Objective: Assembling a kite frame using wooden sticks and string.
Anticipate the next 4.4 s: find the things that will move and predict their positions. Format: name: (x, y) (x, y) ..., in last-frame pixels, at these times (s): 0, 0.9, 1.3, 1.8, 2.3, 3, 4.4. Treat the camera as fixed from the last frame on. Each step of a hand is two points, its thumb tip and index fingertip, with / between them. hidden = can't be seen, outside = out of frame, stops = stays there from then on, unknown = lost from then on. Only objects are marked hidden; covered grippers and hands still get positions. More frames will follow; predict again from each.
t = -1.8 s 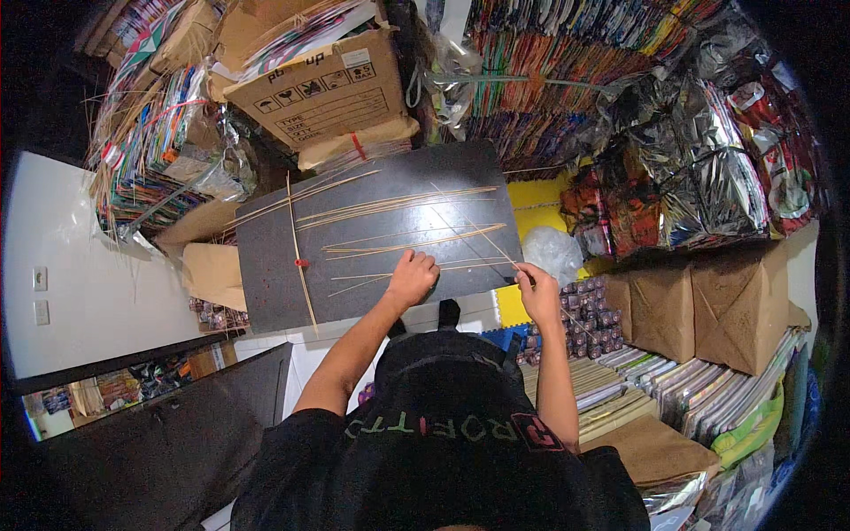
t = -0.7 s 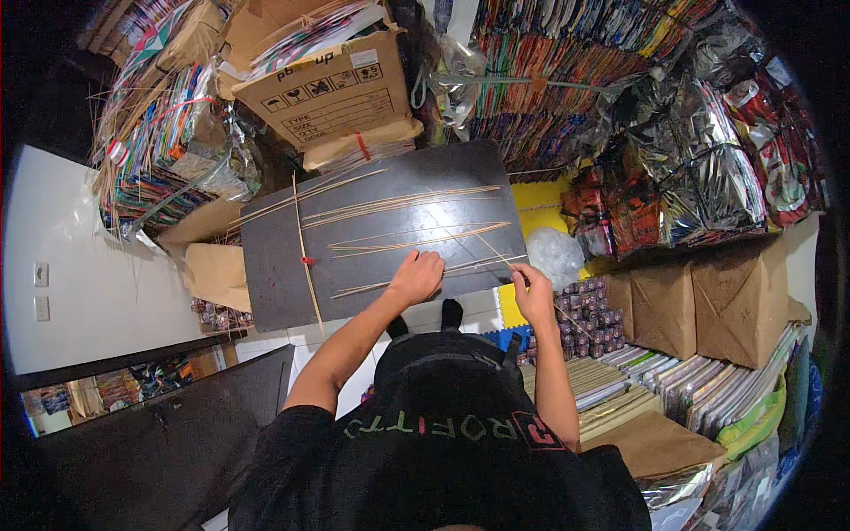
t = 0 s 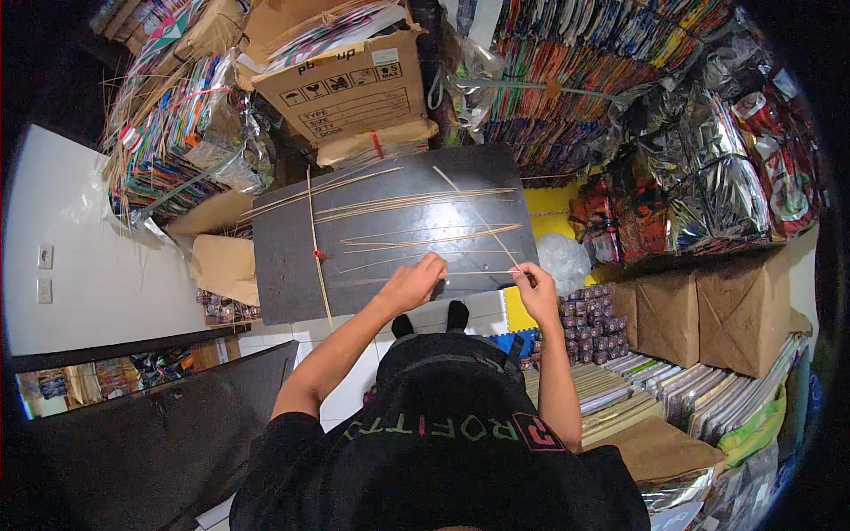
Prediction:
thicker bamboo stick: (502, 246) (529, 237) (533, 239) (530, 237) (532, 238) (528, 236) (547, 221)
thin flexible bamboo stick: (428, 275) (437, 267) (442, 267) (440, 262) (442, 260) (438, 261) (436, 267)
left hand: (441, 281)/(443, 272) (423, 245)/(423, 240) (427, 244)/(425, 242) (427, 238)/(427, 236) (420, 235)/(425, 227) (424, 238)/(441, 226) (426, 252)/(438, 248)
right hand: (515, 272)/(512, 270) (540, 270)/(537, 272) (544, 273)/(541, 275) (541, 270)/(538, 272) (543, 270)/(539, 272) (537, 269)/(533, 269) (533, 258)/(526, 254)

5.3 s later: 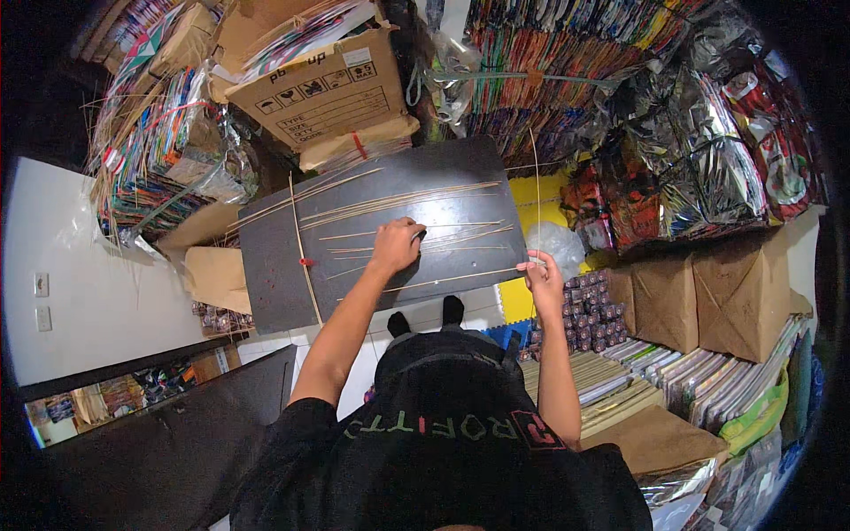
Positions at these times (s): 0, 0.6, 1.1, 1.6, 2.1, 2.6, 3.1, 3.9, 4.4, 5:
thicker bamboo stick: (539, 226) (516, 219) (464, 214) (409, 212) (359, 224) (403, 199) (410, 210) (359, 203) (368, 196) (360, 189)
thin flexible bamboo stick: (428, 283) (420, 286) (401, 304) (360, 325) (331, 341) (323, 313) (309, 315) (320, 330) (314, 310) (279, 253)
left hand: (416, 239)/(421, 231) (459, 263)/(462, 259) (438, 282)/(439, 278) (389, 297)/(390, 292) (354, 308)/(357, 306) (292, 350)/(291, 359) (264, 351)/(271, 360) (338, 296)/(341, 292) (320, 279)/(323, 275) (280, 222)/(284, 221)
right hand: (529, 263)/(529, 251) (511, 262)/(510, 251) (466, 257)/(469, 237) (418, 257)/(415, 256) (376, 269)/(378, 269) (401, 244)/(399, 243) (405, 242)/(403, 244) (372, 239)/(371, 241) (390, 222)/(380, 222) (383, 217)/(376, 215)

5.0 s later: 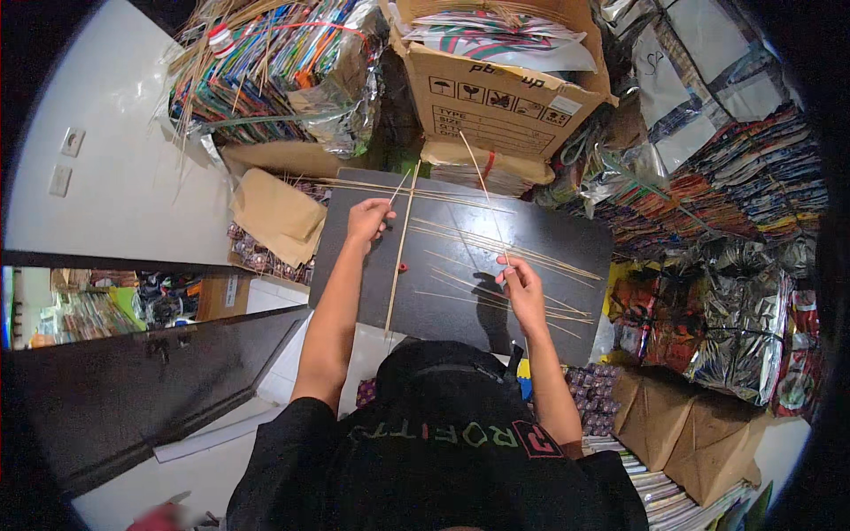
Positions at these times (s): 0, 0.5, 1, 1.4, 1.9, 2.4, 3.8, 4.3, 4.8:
thicker bamboo stick: (497, 228) (491, 232) (490, 230) (491, 230) (493, 231) (495, 231) (483, 230) (445, 236) (415, 269)
thin flexible bamboo stick: (372, 236) (398, 243) (397, 241) (396, 241) (396, 242) (397, 240) (370, 231) (384, 305) (426, 336)
left hand: (389, 206)/(391, 207) (409, 193)/(409, 194) (411, 190)/(410, 193) (410, 193)/(408, 197) (410, 195)/(410, 196) (411, 194)/(411, 197) (389, 193)/(389, 193) (423, 279)/(425, 277) (463, 313)/(465, 308)
right hand: (507, 268)/(499, 260) (500, 269)/(493, 262) (499, 266)/(492, 261) (501, 265)/(494, 261) (503, 267)/(495, 263) (504, 268)/(496, 263) (496, 270)/(491, 265) (477, 280)/(472, 272) (481, 317)/(484, 292)

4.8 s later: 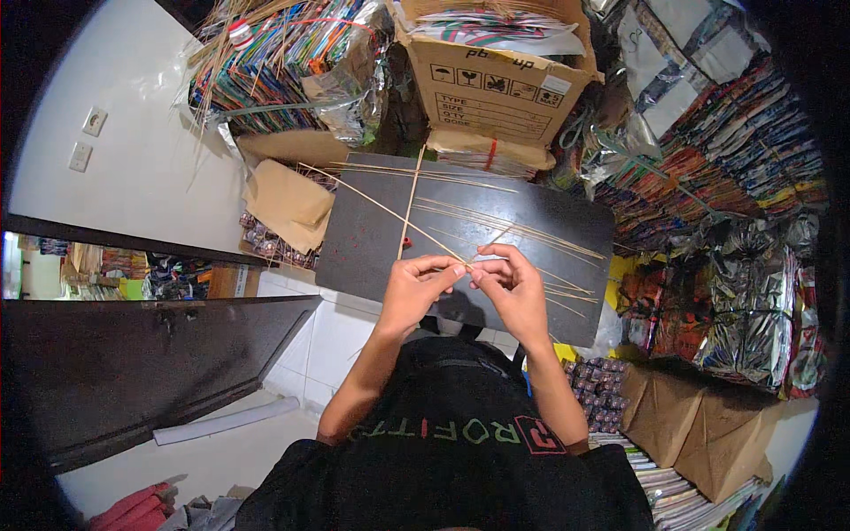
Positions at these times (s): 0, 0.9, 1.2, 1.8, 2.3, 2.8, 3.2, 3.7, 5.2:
thicker bamboo stick: (414, 228) (433, 238) (397, 248) (326, 268) (301, 278) (317, 291) (322, 290) (304, 274) (330, 316)
thin flexible bamboo stick: (425, 295) (447, 314) (412, 320) (352, 339) (341, 336) (322, 320) (322, 316) (287, 300) (375, 366)
left hand: (461, 271)/(463, 268) (483, 288)/(485, 285) (446, 292)/(450, 289) (378, 315)/(384, 312) (354, 314)/(361, 311) (311, 287)/(319, 284) (312, 284)/(320, 280) (301, 277)/(307, 280) (367, 363)/(372, 356)
right hand: (478, 274)/(481, 251) (497, 292)/(495, 285) (459, 294)/(460, 290) (385, 319)/(390, 315) (379, 330)/(382, 321) (451, 354)/(444, 352) (472, 355)/(469, 357) (496, 332)/(491, 323) (509, 299)/(496, 289)

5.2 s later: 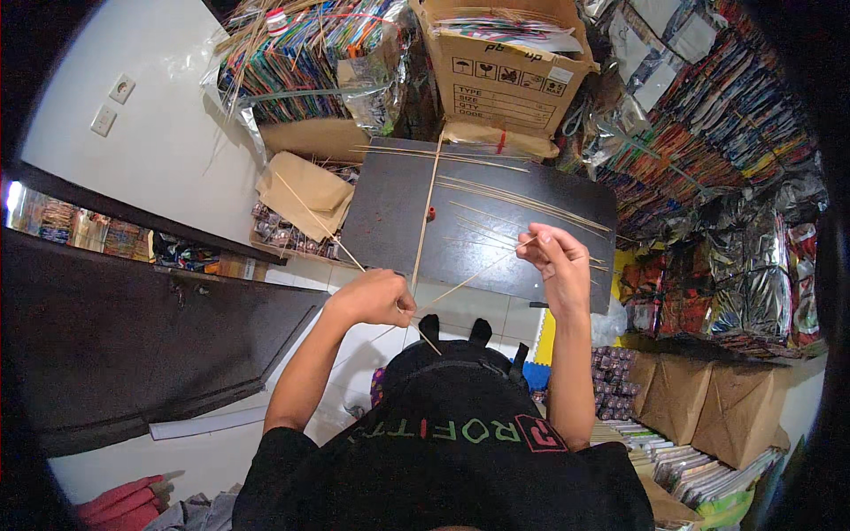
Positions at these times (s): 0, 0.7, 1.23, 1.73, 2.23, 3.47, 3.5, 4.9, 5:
left hand: (402, 319)/(405, 313) (398, 318)/(396, 312) (394, 320)/(391, 313) (394, 323)/(392, 318) (401, 322)/(397, 314) (395, 322)/(394, 316) (395, 322)/(394, 316) (390, 328)/(386, 320) (390, 325)/(385, 318)
right hand: (544, 231)/(531, 227) (535, 245)/(522, 247) (540, 241)/(526, 246) (534, 245)/(514, 241) (511, 247)/(492, 268) (508, 253)/(482, 257) (503, 256)/(478, 260) (530, 248)/(511, 251) (525, 249)/(511, 254)

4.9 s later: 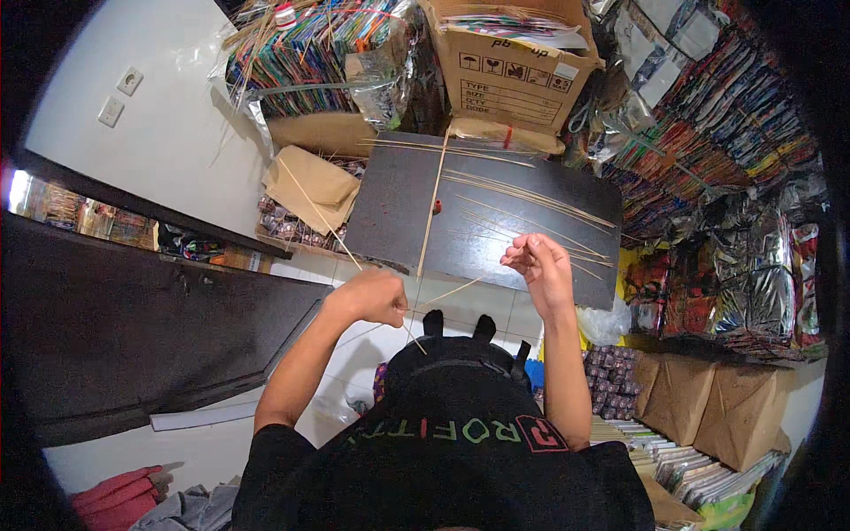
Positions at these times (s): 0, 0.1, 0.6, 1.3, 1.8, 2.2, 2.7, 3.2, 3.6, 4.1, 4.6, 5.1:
thicker bamboo stick: (359, 267) (359, 267) (353, 259) (349, 258) (352, 258) (354, 257) (387, 238) (397, 231) (399, 244) (397, 254) (388, 262) (384, 262)
thin flexible bamboo stick: (412, 309) (412, 309) (402, 298) (402, 296) (405, 298) (407, 297) (379, 256) (397, 249) (406, 281) (405, 289) (400, 295) (398, 296)
left hand: (393, 318)/(389, 311) (393, 316)/(389, 308) (390, 309)/(386, 302) (391, 301)/(384, 293) (393, 305)/(390, 298) (394, 305)/(392, 299) (387, 265)/(385, 261) (410, 242)/(415, 241) (427, 259)/(431, 258) (423, 271)/(427, 268) (413, 275)/(418, 274) (407, 276)/(412, 273)
right hand: (533, 239)/(515, 242) (529, 240)/(514, 246) (535, 230)/(520, 221) (517, 224)/(508, 211) (518, 228)/(509, 222) (525, 231)/(511, 229) (522, 231)/(509, 221) (453, 260)/(450, 241) (438, 260)/(437, 252) (433, 266)/(435, 263) (425, 274)/(425, 270) (420, 276)/(421, 273)

